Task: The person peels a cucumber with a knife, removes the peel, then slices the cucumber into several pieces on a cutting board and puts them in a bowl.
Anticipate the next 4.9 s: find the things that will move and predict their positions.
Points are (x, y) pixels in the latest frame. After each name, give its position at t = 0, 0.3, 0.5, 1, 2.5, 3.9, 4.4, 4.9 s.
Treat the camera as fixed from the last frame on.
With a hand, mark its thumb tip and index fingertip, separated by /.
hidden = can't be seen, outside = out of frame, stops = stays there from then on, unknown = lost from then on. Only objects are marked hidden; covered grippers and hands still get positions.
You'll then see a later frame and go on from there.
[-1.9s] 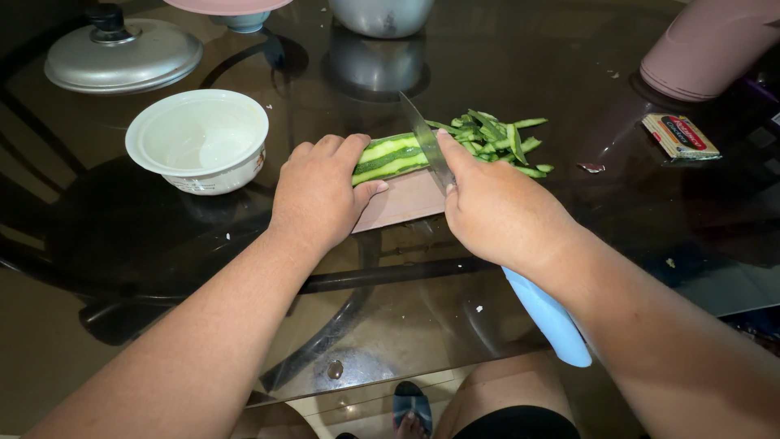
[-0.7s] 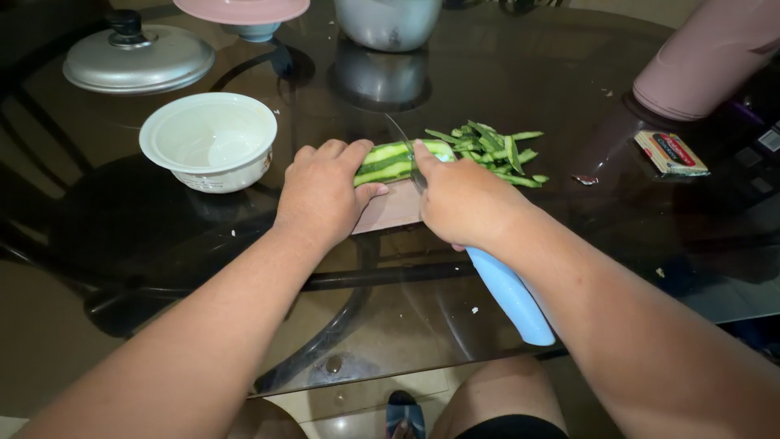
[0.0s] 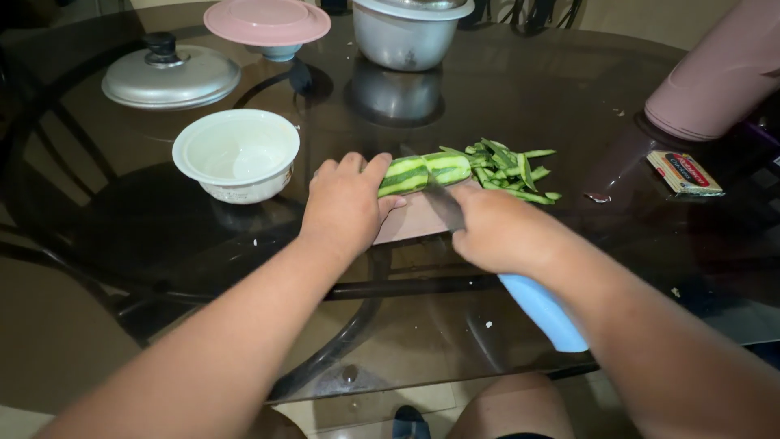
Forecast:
knife with light blue handle: (475, 238) (485, 227) (469, 238) (454, 245) (474, 248) (459, 233) (461, 271) (470, 264)
striped peeled cucumber: (397, 177) (387, 182) (385, 179) (383, 184) (380, 184) (398, 180) (396, 179) (385, 160)
striped cucumber chunk: hidden hidden hidden (426, 172) (451, 171) stops
left hand: (400, 205)/(386, 158) (385, 204)/(365, 173) (390, 204)/(369, 167) (393, 208)/(357, 154) (391, 206)/(368, 171) (400, 199)/(384, 163) (397, 194)/(382, 172) (399, 173)/(380, 150)
right hand: (460, 234)/(449, 190) (469, 211)/(466, 156) (448, 219)/(433, 161) (440, 228)/(428, 169) (461, 229)/(446, 179) (447, 217)/(430, 152) (449, 249)/(426, 192) (443, 237)/(425, 185)

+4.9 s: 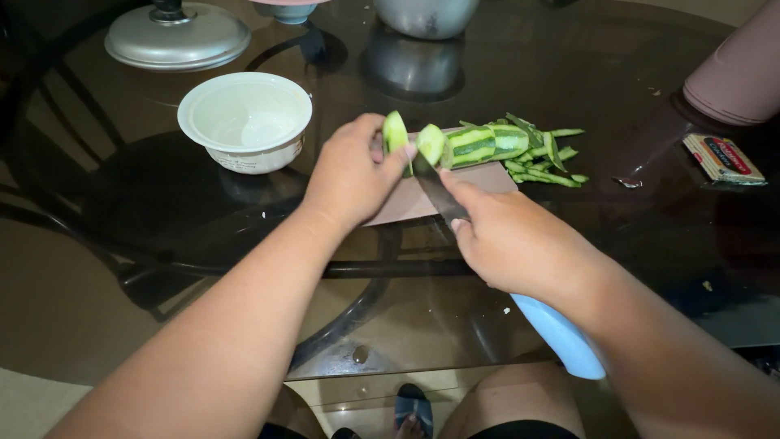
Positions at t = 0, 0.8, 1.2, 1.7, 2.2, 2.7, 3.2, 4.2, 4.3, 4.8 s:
knife with light blue handle: (481, 250) (445, 177) (445, 168) (427, 166) (437, 174) (434, 187) (437, 154) (436, 159) (449, 148) (476, 134)
striped peeled cucumber: (395, 137) (385, 119) (386, 120) (385, 123) (391, 118) (386, 116) (393, 114) (393, 120) (399, 118) (443, 77)
pale cucumber half piece: (430, 144) (430, 186) stops
left hand: (409, 151)/(390, 126) (358, 108)/(386, 100) (361, 106)/(384, 95) (353, 98)/(396, 95) (352, 92)/(407, 98) (346, 91)/(401, 96) (351, 83)/(398, 96) (350, 86)/(405, 89) (355, 86)/(404, 95) (409, 39)/(461, 54)
right hand: (455, 220)/(437, 165) (437, 175)/(439, 105) (437, 169)/(444, 94) (428, 174)/(426, 103) (425, 171)/(433, 102) (415, 173)/(421, 123) (430, 160)/(434, 83) (429, 167)/(434, 94) (440, 151)/(449, 73) (464, 134)/(484, 65)

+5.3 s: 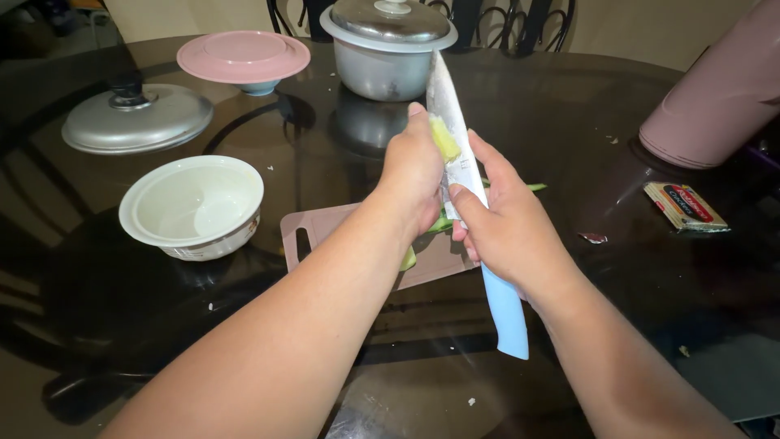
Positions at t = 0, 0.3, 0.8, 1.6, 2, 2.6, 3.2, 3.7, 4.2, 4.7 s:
knife with light blue handle: (470, 201) (503, 210) (551, 212) (532, 214) (536, 226) (446, 291) (452, 308) (434, 308) (440, 311) (431, 310)
striped peeled cucumber: (444, 139) (476, 140) (507, 145) (480, 132) (470, 144) (360, 232) (357, 242) (360, 247) stops
pale cucumber half piece: (408, 257) (408, 257) (408, 257) (408, 257) (408, 257) (408, 257) (414, 228) (412, 238) (410, 250) (410, 250)
pink cutting board: (384, 244) (384, 244) (384, 244) (384, 244) (384, 244) (391, 257) (395, 254) (388, 266) stops
left hand: (416, 103)/(458, 127) (453, 103)/(486, 131) (497, 105)/(516, 136) (490, 113)/(515, 130) (458, 115)/(474, 123) (372, 258)/(355, 196) (362, 268)/(349, 232) (368, 271)/(351, 236) stops
right hand: (450, 194)/(464, 140) (492, 187)/(485, 143) (540, 207)/(557, 149) (528, 214)/(542, 151) (528, 217)/(549, 160) (428, 278)/(423, 215) (436, 292)/(422, 228) (420, 290)/(400, 227) (420, 297)/(403, 230) (421, 293)/(401, 236)

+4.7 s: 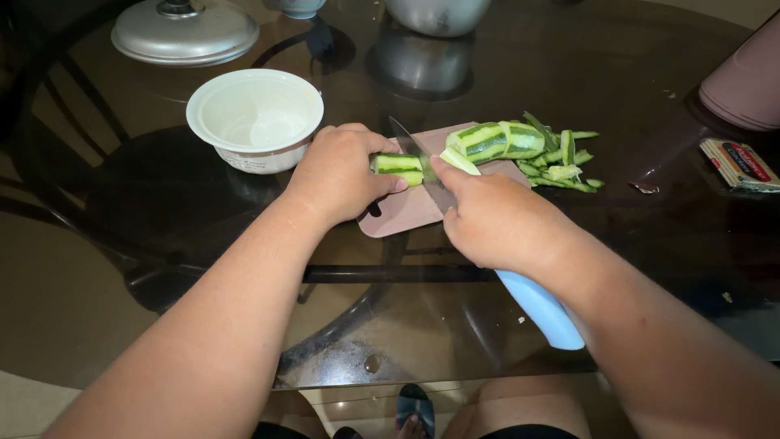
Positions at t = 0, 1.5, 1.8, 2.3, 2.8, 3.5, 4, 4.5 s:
knife with light blue handle: (466, 232) (487, 230) (480, 237) (462, 237) (475, 235) (474, 238) stops
left hand: (401, 190)/(395, 153) (395, 180)/(383, 148) (398, 182)/(378, 151) (399, 183)/(380, 154) (400, 182)/(380, 152) (399, 183)/(377, 147) (393, 179)/(375, 158) (396, 176)/(378, 155)
right hand: (458, 213)/(441, 158) (468, 204)/(454, 138) (459, 212)/(440, 144) (453, 215)/(437, 158) (457, 214)/(442, 142) (457, 211)/(443, 152) (456, 216)/(437, 143) (453, 220)/(439, 159)

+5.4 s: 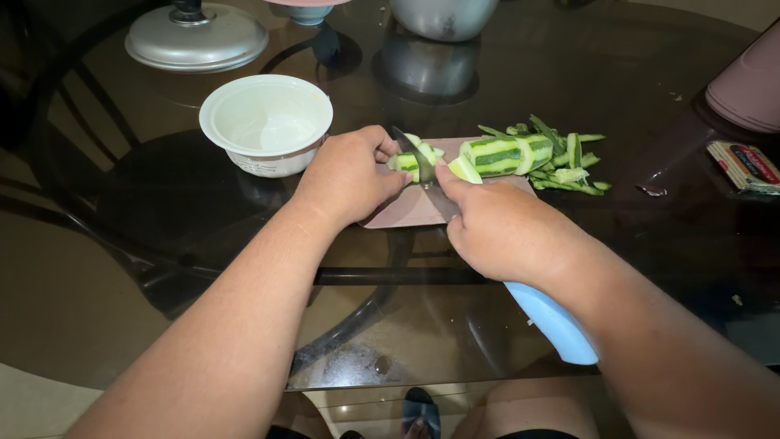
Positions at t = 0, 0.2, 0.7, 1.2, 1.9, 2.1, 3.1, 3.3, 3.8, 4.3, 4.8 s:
knife with light blue handle: (475, 241) (483, 239) (483, 244) (475, 232) (483, 229) (489, 232) (470, 247) (483, 248) (492, 245) (486, 247) (488, 253)
right hand: (458, 219)/(443, 163) (471, 215)/(452, 146) (466, 215)/(449, 148) (454, 201)/(442, 145) (462, 203)/(452, 141) (468, 202)/(455, 143) (456, 220)/(434, 168) (467, 218)/(446, 161) (474, 216)/(455, 154) (465, 218)/(451, 159) (467, 221)/(447, 167)

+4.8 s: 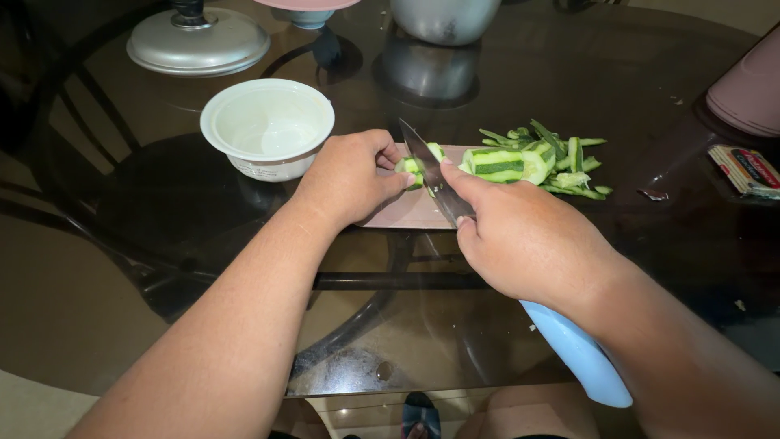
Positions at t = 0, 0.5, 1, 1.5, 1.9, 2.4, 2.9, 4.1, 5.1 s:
knife with light blue handle: (487, 254) (487, 254) (470, 255) (489, 254) (478, 224) (504, 192) (490, 160) (503, 203) (499, 205)
striped peeled cucumber: (409, 172) (408, 171) (407, 168) (402, 165) (307, 90) (245, 134) stops
thin cucumber slices: (435, 154) (435, 154) (435, 154) (435, 154) (435, 154) (435, 154) (435, 154) (427, 166) (433, 170)
left hand: (408, 181)/(393, 165) (406, 181)/(392, 167) (407, 179)/(394, 164) (412, 188)/(399, 132) (322, 112)/(283, 38) (410, 164)/(432, 131) (348, 106)/(364, 84) (427, 207)/(433, 141) (424, 192)/(431, 164)
right hand: (467, 221)/(447, 167) (466, 223)/(448, 169) (454, 226)/(436, 175) (457, 228)/(448, 174) (457, 197)/(451, 170) (491, 190)/(485, 172) (475, 163)/(465, 148) (470, 189)/(492, 158) (468, 188)/(488, 155)

